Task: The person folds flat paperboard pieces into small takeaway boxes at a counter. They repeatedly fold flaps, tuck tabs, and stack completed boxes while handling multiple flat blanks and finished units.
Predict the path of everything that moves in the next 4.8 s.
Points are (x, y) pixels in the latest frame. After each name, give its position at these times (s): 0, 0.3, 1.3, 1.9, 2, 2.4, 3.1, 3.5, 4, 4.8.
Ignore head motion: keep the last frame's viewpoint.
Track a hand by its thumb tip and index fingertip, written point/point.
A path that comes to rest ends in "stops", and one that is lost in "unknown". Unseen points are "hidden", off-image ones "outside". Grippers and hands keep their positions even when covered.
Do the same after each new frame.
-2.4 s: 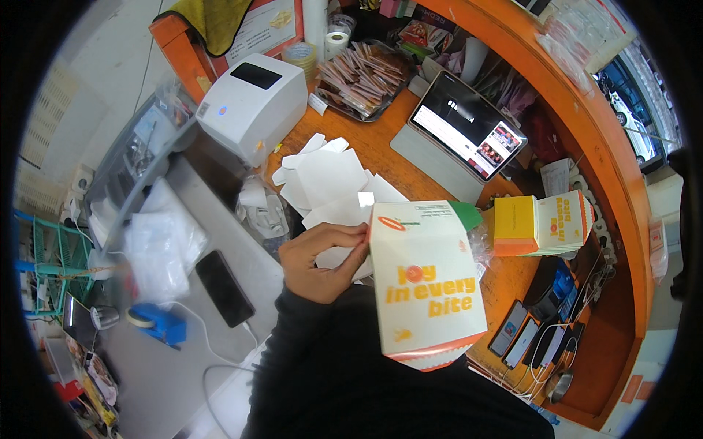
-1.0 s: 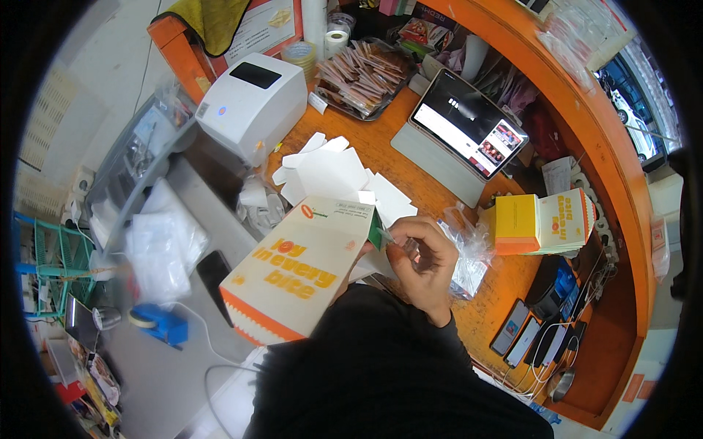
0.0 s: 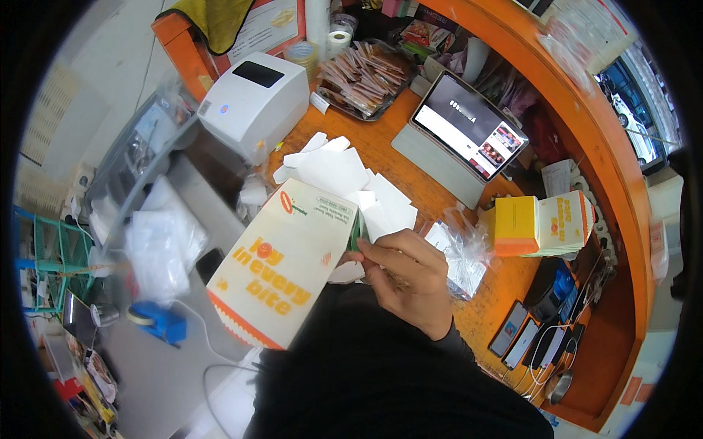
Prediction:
printed paperboard takeaway box: (297, 258) (310, 226) (380, 229) (382, 232) (389, 222) (386, 232) (397, 237) (351, 229) (365, 230) (349, 227)
left hand: (357, 255)/(331, 203) (313, 227)/(307, 199) (368, 257)/(367, 246) (377, 250)/(367, 233) (375, 247)/(364, 225) (365, 243)/(366, 224) (365, 257)/(367, 239) (301, 216)/(291, 222) (369, 246)/(354, 225) (347, 235)/(339, 232)
right hand: (370, 265)/(360, 243) (373, 263)/(355, 227) (404, 243)/(415, 216) (380, 245)/(385, 226) (380, 247)/(385, 225) (381, 242)/(389, 215) (373, 243)/(378, 220) (408, 249)/(408, 233) (397, 238)/(390, 225) (390, 240)/(393, 224)

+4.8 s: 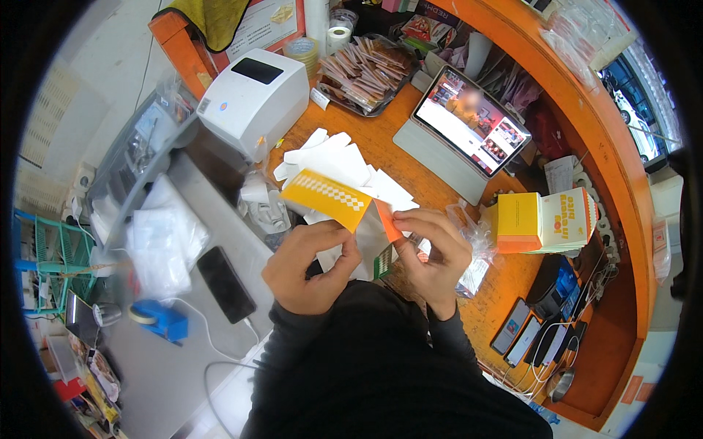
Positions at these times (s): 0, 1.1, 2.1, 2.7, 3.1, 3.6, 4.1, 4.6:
printed paperboard takeaway box: (349, 225) (394, 205) (539, 213) (536, 222) (548, 218) stops
left hand: (347, 233)/(339, 230) (372, 249)/(338, 199) (333, 212)/(304, 175) (365, 286)/(367, 231) (365, 282)/(367, 238) (352, 229)/(351, 230) (360, 269)/(360, 238) (341, 217)/(343, 215)
right hand: (392, 238)/(394, 222) (419, 243)/(399, 202) (498, 231)/(522, 213) (518, 229)/(541, 223) (527, 228)/(554, 227) (469, 222)/(474, 215) (431, 218)/(430, 209) (409, 224)/(400, 222)

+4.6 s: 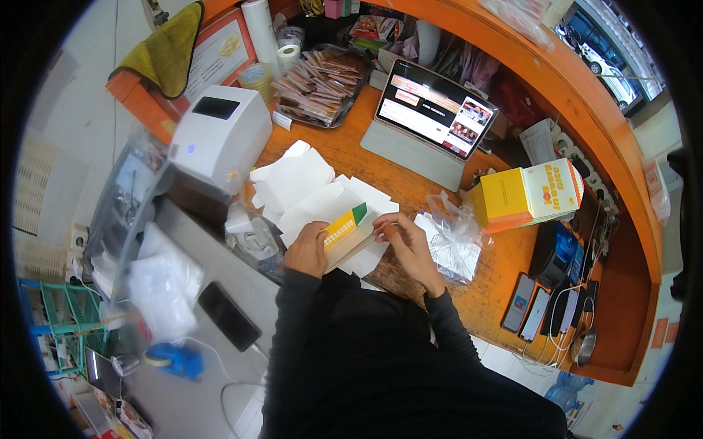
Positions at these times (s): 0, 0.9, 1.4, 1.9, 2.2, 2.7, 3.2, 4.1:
printed paperboard takeaway box: (338, 228) (338, 226) (322, 237) (349, 265) (364, 244) (384, 256) (372, 224) (346, 234)
left hand: (322, 232)/(323, 229) (291, 220)/(265, 193) (301, 244)/(265, 242) (338, 278)/(328, 275) (342, 276)/(324, 285) (352, 267)/(335, 276) (348, 249)/(337, 228) (332, 267)/(307, 243)
right hand: (387, 225)/(378, 226) (379, 226)/(374, 208) (353, 253)/(375, 212) (367, 256)/(373, 234) (361, 258)/(373, 224) (348, 262)/(354, 248) (340, 267)/(338, 220) (376, 249)/(356, 244)

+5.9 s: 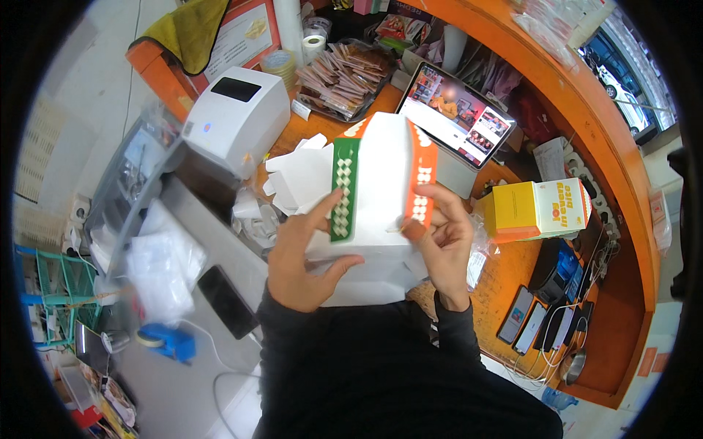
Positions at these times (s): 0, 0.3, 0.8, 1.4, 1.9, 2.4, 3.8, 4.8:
printed paperboard takeaway box: (373, 214) (368, 209) (353, 166) (426, 246) (441, 226) (429, 249) (381, 255) (307, 229)
left hand: (349, 250)/(324, 203) (342, 234)/(330, 220) (338, 241)/(343, 217) (354, 233)/(349, 231) (369, 244)/(375, 231) (364, 246)/(361, 232) (341, 242)/(332, 226) (319, 225)/(296, 204)
right hand: (400, 228)/(419, 196) (400, 236)/(391, 207) (359, 256)/(388, 226) (373, 244)/(371, 224) (382, 242)/(387, 212) (387, 234)/(398, 203) (358, 261)/(358, 223) (373, 233)/(366, 209)

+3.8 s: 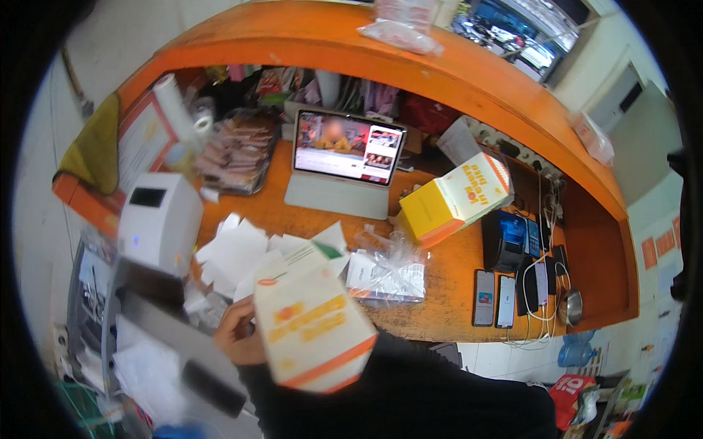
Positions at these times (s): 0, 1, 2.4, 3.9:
printed paperboard takeaway box: (311, 313) (241, 313) (264, 293) (296, 291)
left hand: (273, 314)/(259, 304) (252, 305)/(227, 293) (213, 321)/(273, 341) (263, 315)/(255, 306)
right hand: (294, 325)/(280, 293) (296, 297)/(278, 280) (316, 276)/(293, 255) (282, 318)/(269, 285)

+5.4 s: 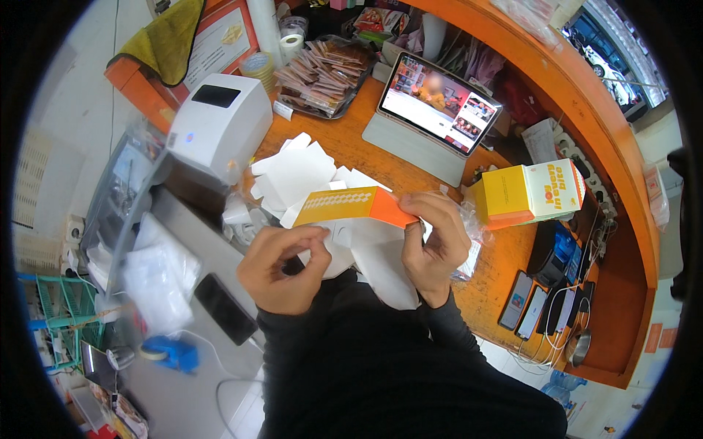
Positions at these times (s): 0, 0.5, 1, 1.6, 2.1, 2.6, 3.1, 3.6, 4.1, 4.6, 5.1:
printed paperboard takeaway box: (357, 230) (345, 243) (331, 240) (301, 216) (307, 221) (311, 199) (354, 236) (334, 234) (513, 191) (522, 195) (531, 191)
left hand: (325, 244)/(318, 229) (326, 240)/(318, 237) (345, 260)/(340, 242) (335, 267)/(320, 245) (332, 258)/(314, 236) (326, 246)/(319, 232) (354, 275)/(272, 179) (280, 221)/(295, 206) (351, 278)/(341, 225) (344, 279)/(337, 230) (330, 248)/(327, 247)
right hand: (402, 220)/(399, 203) (375, 234)/(372, 221) (363, 259)/(360, 246) (348, 271)/(344, 260) (348, 264)/(346, 249) (354, 257)/(342, 231) (370, 270)/(357, 197) (351, 298)/(351, 216) (488, 209)/(514, 188) (497, 206)/(523, 194) (492, 202)/(527, 190)

